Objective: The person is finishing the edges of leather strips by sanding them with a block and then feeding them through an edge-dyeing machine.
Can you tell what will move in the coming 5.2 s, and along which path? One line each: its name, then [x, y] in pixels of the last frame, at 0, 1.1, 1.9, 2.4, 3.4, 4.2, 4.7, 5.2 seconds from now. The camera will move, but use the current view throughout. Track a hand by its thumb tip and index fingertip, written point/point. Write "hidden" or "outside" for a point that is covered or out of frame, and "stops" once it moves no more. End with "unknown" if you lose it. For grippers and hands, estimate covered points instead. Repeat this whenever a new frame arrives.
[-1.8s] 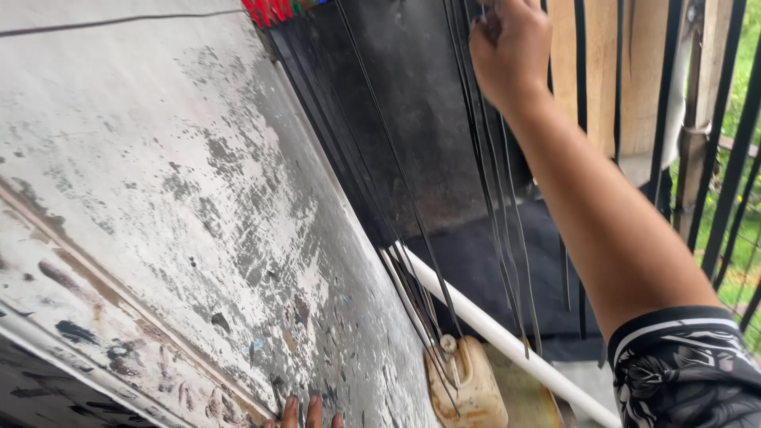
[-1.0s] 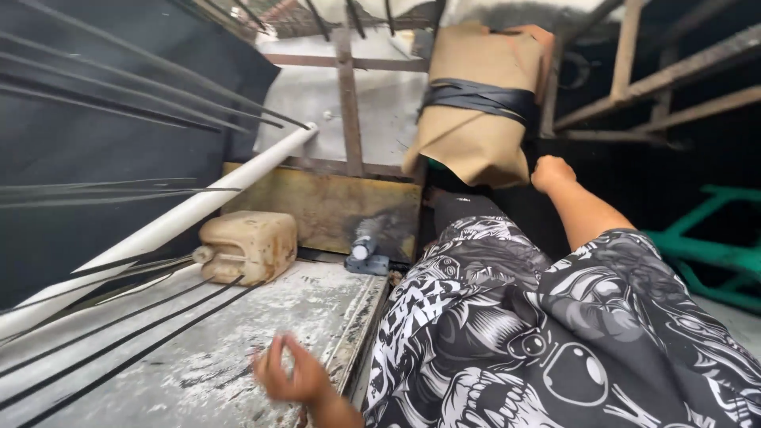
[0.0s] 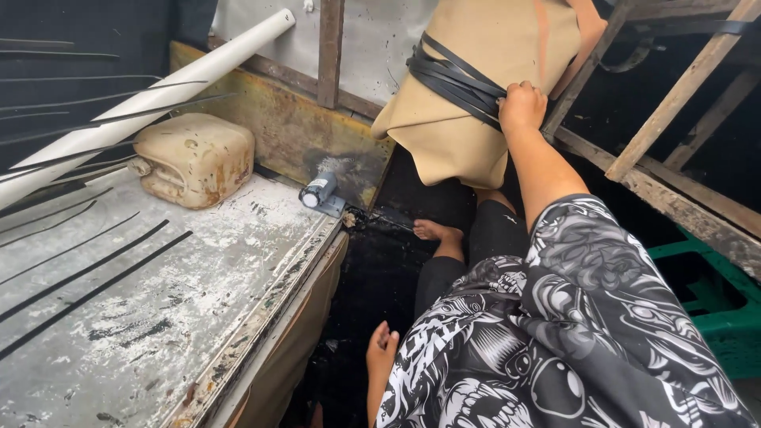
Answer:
black leather strip: hidden [533, 404] outside outside [673, 398] outside outside outside
left hand: [396, 333]/[386, 323] [435, 348]/[442, 325] [547, 412]/[541, 383] [653, 426]/[632, 393] [649, 370]/[647, 352] outside/[617, 391] outside outside
right hand: [501, 99]/[511, 99] outside outside outside outside outside outside outside

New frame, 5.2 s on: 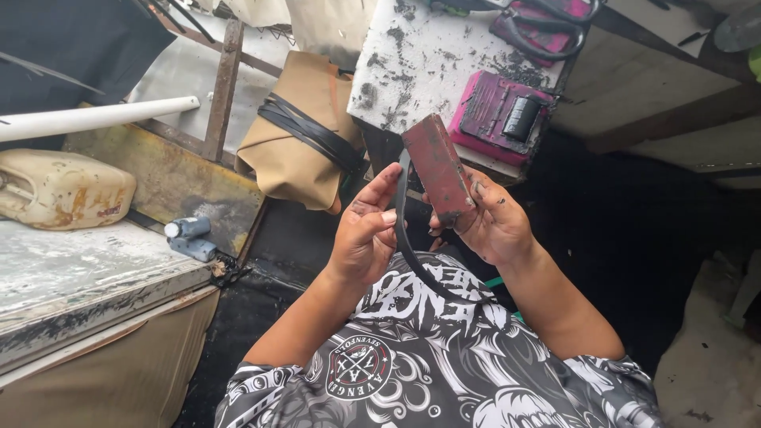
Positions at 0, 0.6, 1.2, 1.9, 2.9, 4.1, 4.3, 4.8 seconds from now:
black leather strip: [403, 238] [388, 258] [384, 268] [390, 272] [398, 209] [390, 274] [389, 270] [391, 268]
red sanding block: [439, 170] [392, 173] [376, 200] [393, 181] [372, 242] [381, 196] [375, 214] [388, 187]
left hand: [396, 216]/[395, 167] [382, 227]/[385, 179] [378, 238]/[382, 190] [383, 241]/[391, 194] [385, 247]/[391, 196] [388, 238]/[390, 201] [376, 244]/[393, 199] [390, 236]/[388, 208]
right hand: [477, 187]/[441, 165] [413, 215]/[430, 167] [403, 228]/[408, 202] [417, 231]/[418, 202] [411, 249]/[409, 226] [409, 241]/[406, 220] [408, 247]/[404, 225] [413, 229]/[410, 206]

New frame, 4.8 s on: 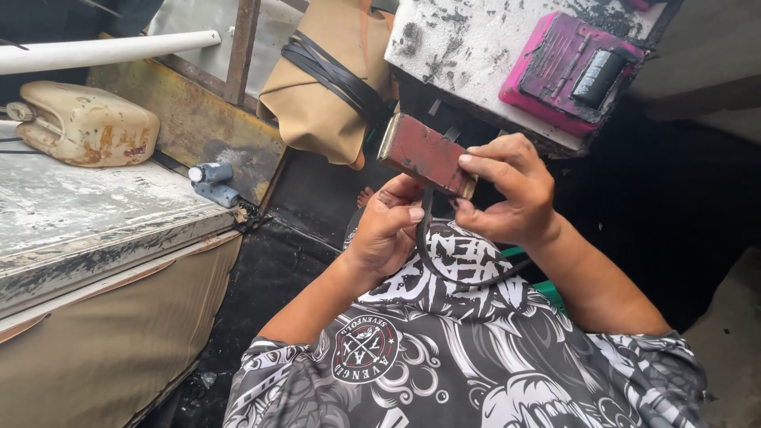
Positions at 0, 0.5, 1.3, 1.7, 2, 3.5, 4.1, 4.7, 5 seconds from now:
black leather strip: [422, 244] [420, 242] [423, 194] [418, 242] [413, 249] [409, 256] [400, 262] [394, 245] [393, 252]
red sanding block: [428, 156] [420, 156] [393, 234] [430, 160] [411, 185] [424, 152] [396, 213] [413, 157] [402, 186]
left hand: [424, 209]/[424, 177] [419, 215]/[432, 161] [409, 203]/[426, 158] [417, 215]/[422, 177] [418, 220]/[426, 168] [406, 222]/[409, 179] [399, 236]/[406, 179] [387, 229]/[395, 183] [394, 231]/[401, 178]
right hand: [451, 205]/[451, 180] [453, 202]/[453, 175] [437, 228]/[435, 208] [450, 213]/[449, 187] [448, 221]/[447, 197] [446, 208]/[451, 179] [436, 232]/[436, 211] [438, 197]/[441, 168] [431, 232]/[430, 207]

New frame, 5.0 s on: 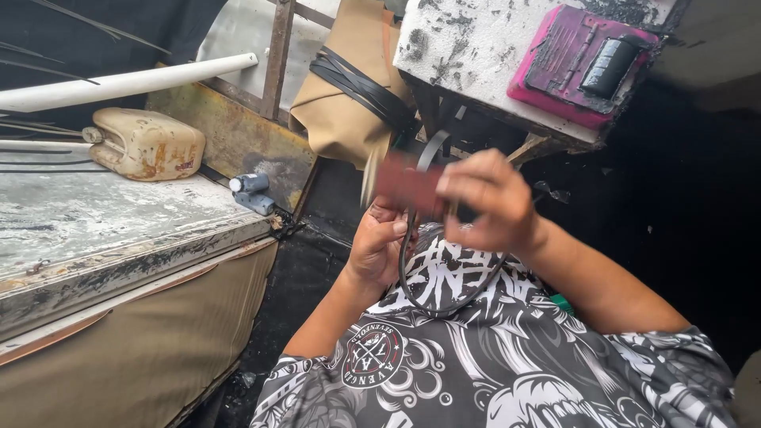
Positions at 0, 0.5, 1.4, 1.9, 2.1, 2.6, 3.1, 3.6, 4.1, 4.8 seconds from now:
black leather strip: [404, 250] [419, 184] [413, 199] [399, 193] [377, 196] [391, 238] [401, 236] [401, 244] [393, 188] [379, 227]
red sanding block: [408, 184] [395, 234] [437, 162] [431, 160] [434, 133] [391, 167] [411, 161] [402, 192] [403, 175] [365, 173]
left hand: [404, 229]/[411, 178] [398, 236]/[403, 178] [397, 191]/[380, 159] [384, 193]/[361, 157] [375, 209]/[360, 153] [382, 235]/[385, 167] [393, 240]/[395, 173] [389, 239]/[401, 163] [376, 178]/[373, 157] [372, 201]/[364, 147]
right hand: [438, 228]/[435, 204] [431, 228]/[427, 214] [452, 216]/[449, 172] [443, 222]/[437, 177] [446, 197]/[449, 151] [422, 224]/[419, 192] [436, 217]/[432, 196] [436, 240]/[426, 218] [426, 220]/[424, 182] [405, 211]/[402, 181]

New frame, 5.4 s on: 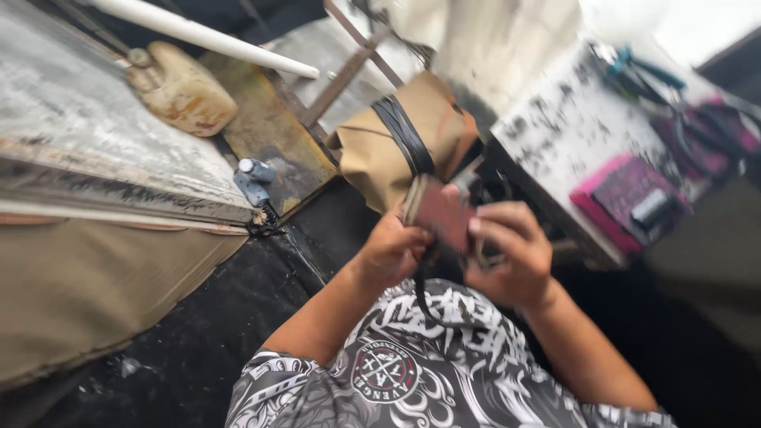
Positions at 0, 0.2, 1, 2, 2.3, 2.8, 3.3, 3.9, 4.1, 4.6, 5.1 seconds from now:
black leather strip: [420, 279] [424, 282] [410, 202] [371, 207] [376, 217] [399, 215] [382, 215] [398, 208] [401, 212] [398, 214] [403, 200]
red sanding block: [440, 214] [432, 227] [456, 180] [422, 164] [402, 153] [451, 160] [419, 171] [378, 246] [370, 257] [455, 143] [439, 104]
left hand: [437, 236]/[440, 212] [438, 236]/[452, 194] [397, 188]/[390, 162] [367, 204]/[381, 154] [373, 209]/[386, 158] [391, 210]/[388, 172] [378, 215]/[382, 170] [388, 224]/[401, 178] [397, 225]/[408, 177] [382, 236]/[408, 179] [380, 250]/[392, 217]
right hand: [472, 242]/[477, 220] [457, 266]/[460, 241] [450, 223]/[460, 190] [422, 212]/[436, 170] [411, 200]/[424, 158] [444, 209]/[460, 175] [422, 215]/[433, 182] [405, 266]/[404, 236] [404, 261]/[409, 227] [447, 192]/[450, 152] [429, 148]/[448, 118]

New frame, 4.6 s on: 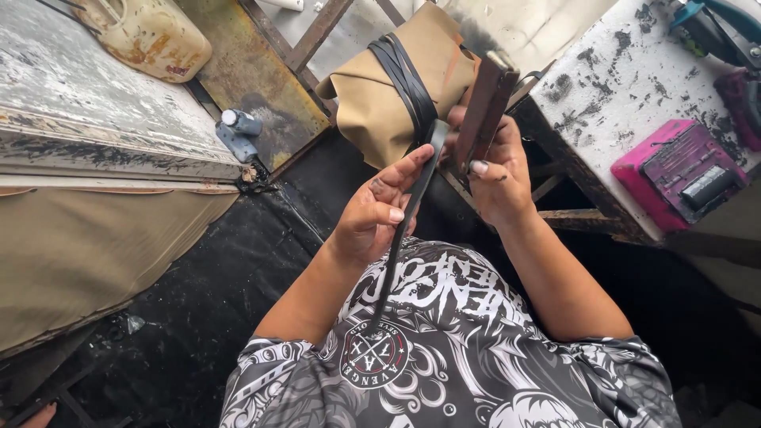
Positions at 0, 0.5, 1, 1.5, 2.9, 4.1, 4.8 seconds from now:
black leather strip: [416, 193] [421, 175] [415, 180] [444, 176] [460, 196] hidden hidden
red sanding block: [485, 109] [472, 59] [466, 90] [403, 227] [455, 131] [565, 57] [647, 109]
left hand: [399, 220]/[426, 151] [395, 231]/[406, 193] [400, 220]/[409, 164] [430, 208]/[442, 155] [448, 205]/[452, 131] [423, 140]/[426, 110] [389, 228]/[379, 214]
right hand: [473, 169]/[478, 119] [453, 114]/[476, 75] [453, 143]/[477, 93] [451, 242]/[458, 187] [480, 189]/[510, 134] [561, 106]/[593, 91] [445, 224]/[445, 215]

